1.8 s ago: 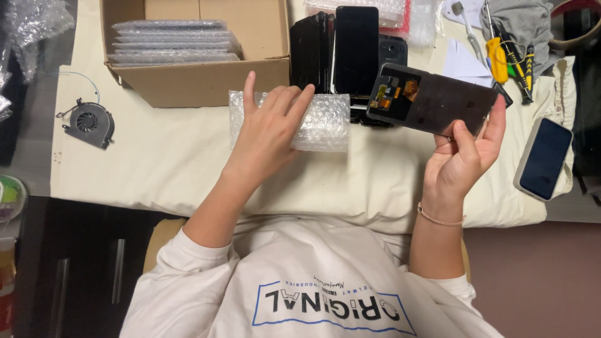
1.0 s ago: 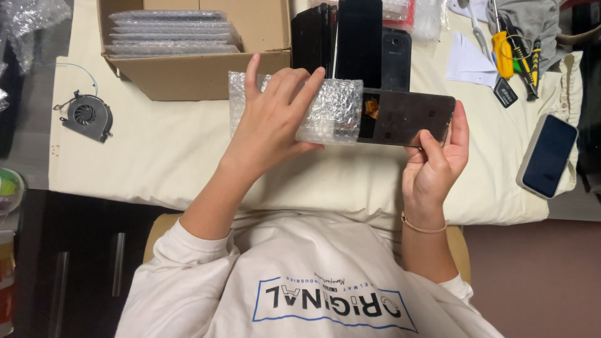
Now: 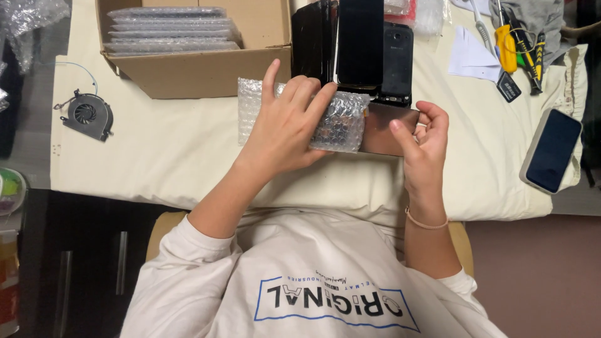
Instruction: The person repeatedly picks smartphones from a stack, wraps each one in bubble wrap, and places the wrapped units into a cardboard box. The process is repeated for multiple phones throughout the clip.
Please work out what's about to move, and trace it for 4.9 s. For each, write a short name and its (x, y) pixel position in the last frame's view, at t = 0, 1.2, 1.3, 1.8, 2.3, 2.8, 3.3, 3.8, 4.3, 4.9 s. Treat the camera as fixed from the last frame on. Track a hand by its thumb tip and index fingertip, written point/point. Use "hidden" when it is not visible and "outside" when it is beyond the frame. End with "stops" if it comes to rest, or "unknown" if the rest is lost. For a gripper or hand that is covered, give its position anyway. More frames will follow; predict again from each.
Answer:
phone screen panel with exposed circuit board: (362, 127) (362, 123) (365, 121) (361, 120) (356, 128) (338, 117) (355, 114) (349, 117) (338, 109) (337, 126)
bubble wrap pouch with small sticker: (302, 115) (314, 117) (314, 115) (318, 115) (314, 119) (312, 113) (339, 108) (347, 113) (338, 105) (336, 126)
left hand: (328, 152)/(331, 85) (344, 158)/(350, 87) (342, 156)/(347, 84) (344, 156)/(355, 90) (324, 150)/(355, 92) (328, 148)/(347, 87) (278, 99)/(293, 89) (287, 100)/(308, 100) (283, 101)/(296, 96) (288, 117)/(297, 105)
right hand: (397, 125)/(421, 105) (356, 125)/(432, 76) (366, 118)/(431, 74) (360, 112)/(426, 67) (371, 111)/(425, 76) (392, 126)/(395, 112) (408, 127)/(412, 114) (395, 131)/(409, 114) (401, 132)/(424, 106) (390, 125)/(394, 123)

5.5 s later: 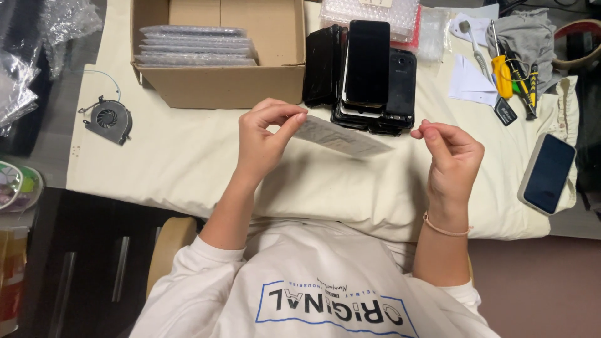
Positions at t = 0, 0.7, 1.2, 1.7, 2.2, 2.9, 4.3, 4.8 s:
phone screen panel with exposed circuit board: (340, 137) (331, 137) (335, 128) (299, 45) outside (198, 10) hidden hidden
bubble wrap pouch with small sticker: (340, 136) (331, 136) (336, 128) (306, 45) outside (202, 13) (194, 20) (194, 20)
bubble wrap pouch with white label: (371, 10) (371, 10) (371, 10) (371, 10) (371, 10) (371, 10) (371, 10) outside
left hand: (303, 114)/(305, 109) (287, 114)/(289, 111) (282, 115)/(286, 112) (220, 63)/(226, 60) outside outside/(137, 1) (276, 74)/(290, 50) outside
right hand: (426, 128)/(425, 127) (384, 135)/(386, 130) (390, 123)/(387, 126) outside outside outside/(255, 9) (295, 71)/(281, 59) (420, 6)/(426, 4)

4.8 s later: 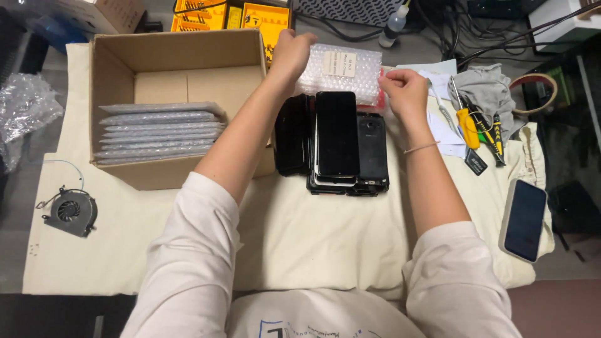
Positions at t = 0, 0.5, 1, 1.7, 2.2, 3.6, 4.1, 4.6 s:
bubble wrap pouch with white label: (340, 69) (347, 41) (334, 138) (285, 234) (272, 223) (269, 225) stops
left hand: (314, 38)/(294, 30) (308, 27)/(298, 12) (279, 124)/(267, 93) (300, 289)/(322, 220) (272, 236)/(291, 206) (273, 246)/(290, 207) (272, 247)/(289, 207) (285, 256)/(294, 207)
right hand: (380, 78)/(385, 76) (381, 68)/(390, 57) (390, 158)/(397, 142) (315, 265)/(312, 230) (371, 183)/(390, 176) (376, 169)/(384, 163) (382, 165)/(387, 163) (380, 163)/(386, 155)

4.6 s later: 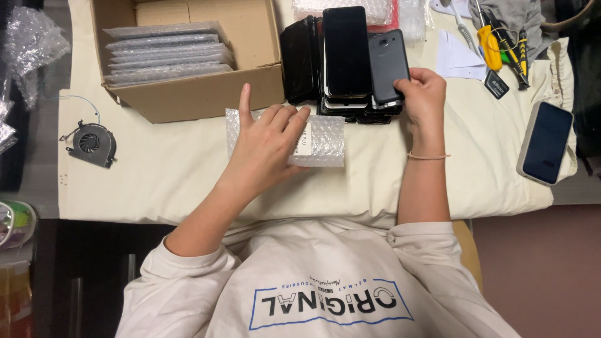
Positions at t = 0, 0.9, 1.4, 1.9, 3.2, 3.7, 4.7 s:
bubble wrap pouch with white label: (285, 139) (269, 127) (273, 132) (286, 128) (300, 130) (307, 135) (312, 137)
dark blue Samsung phone: (389, 68) (374, 133) (358, 133) (331, 135) (305, 134) (311, 140) (306, 144)
left hand: (300, 167)/(307, 109) (304, 166)/(283, 94) (301, 170)/(288, 95) (309, 157)/(305, 92) (236, 116)/(259, 111) (245, 122)/(272, 103) (245, 132)/(279, 115)
right hand: (395, 79)/(401, 72) (398, 129)/(389, 116) (387, 124)/(374, 112) (369, 117)/(364, 99) (362, 132)/(363, 109) (368, 131)/(370, 110) (364, 137)/(372, 123)

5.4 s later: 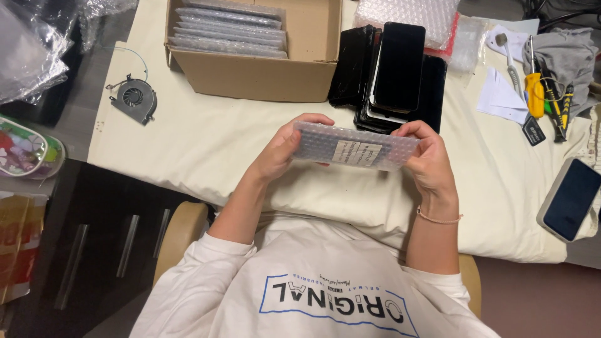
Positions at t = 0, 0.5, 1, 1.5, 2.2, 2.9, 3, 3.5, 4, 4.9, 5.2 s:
bubble wrap pouch with white label: (354, 147) (338, 147) (295, 97) outside outside stops
dark blue Samsung phone: (347, 148) (336, 148) (292, 98) outside outside hidden hidden hidden hidden hidden hidden
plain bubble wrap pouch: (408, 15) (408, 15) (408, 15) (408, 15) (408, 15) (408, 15) (408, 15) (408, 15) outside (401, 71) (379, 100)
left hand: (298, 129)/(331, 121) (298, 129)/(298, 126) (236, 88)/(231, 84) outside outside outside outside (411, 29)/outside outside (339, 78)/(330, 42) (315, 112)/(303, 77)
right hand: (385, 156)/(400, 136) (385, 146)/(391, 132) (341, 108)/(335, 95) outside outside outside outside (433, 48)/(435, 29) (449, 18)/(454, 14) (437, 104)/(450, 95) (413, 132)/(420, 115)

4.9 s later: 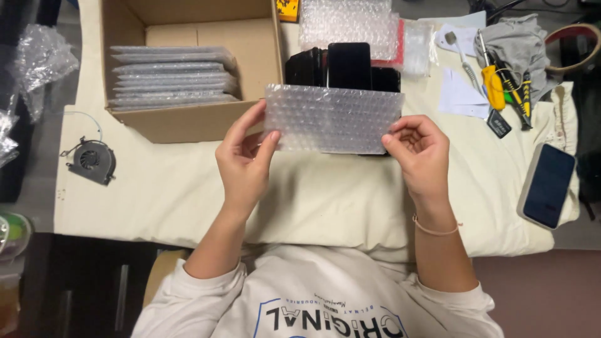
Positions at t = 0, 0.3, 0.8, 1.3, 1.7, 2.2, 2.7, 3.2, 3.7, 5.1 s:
plain bubble wrap pouch: (333, 119) (313, 159) (272, 201) (265, 182) (261, 179) (264, 185) (262, 201) (251, 244) stops
phone screen with orange flex cable: (385, 80) (385, 80) (385, 80) (385, 80) (385, 80) (406, 118) (408, 113) (449, 101) (337, 185) (336, 167)
left hand: (277, 132)/(260, 101) (261, 166)/(243, 135) (304, 227)/(317, 155) (288, 198)/(298, 147) (283, 190)/(294, 143) (285, 191)/(293, 144) (289, 199)/(292, 148) (292, 215)/(292, 159) (268, 153)/(306, 144) (297, 161)/(305, 139)
right hand: (384, 135)/(394, 124) (362, 171)/(367, 152) (331, 219)/(320, 170) (341, 191)/(335, 165) (385, 140)/(399, 140) (424, 139)/(429, 142) (431, 134)/(428, 136) (476, 136)/(479, 129) (388, 179)/(395, 180) (385, 158)/(379, 145)

